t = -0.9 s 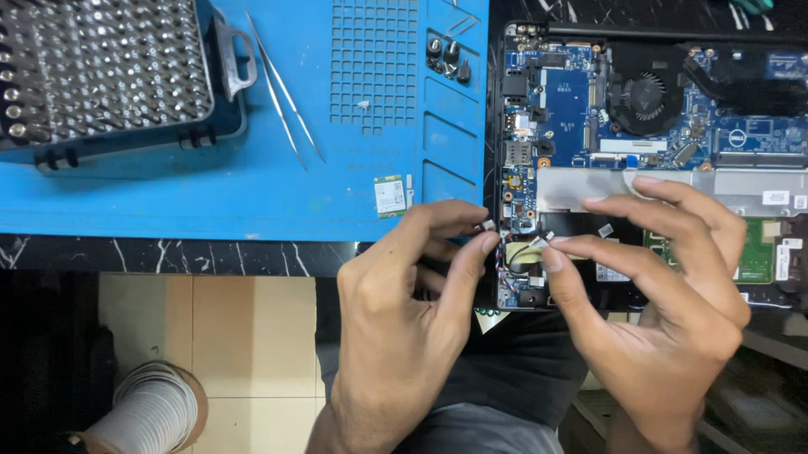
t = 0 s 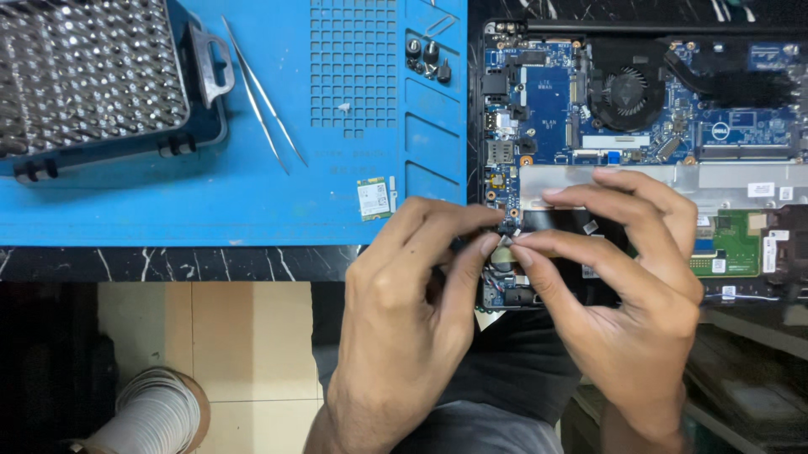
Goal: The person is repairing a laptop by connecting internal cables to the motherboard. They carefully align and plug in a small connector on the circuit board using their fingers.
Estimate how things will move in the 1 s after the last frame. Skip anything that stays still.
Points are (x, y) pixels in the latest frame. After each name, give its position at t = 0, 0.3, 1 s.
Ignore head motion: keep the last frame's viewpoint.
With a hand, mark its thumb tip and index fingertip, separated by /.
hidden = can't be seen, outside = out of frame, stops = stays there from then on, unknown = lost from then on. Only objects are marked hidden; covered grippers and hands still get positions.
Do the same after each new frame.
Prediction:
left hand: (483, 233)/(498, 215) (493, 233)/(504, 230) (500, 223)/(496, 227)

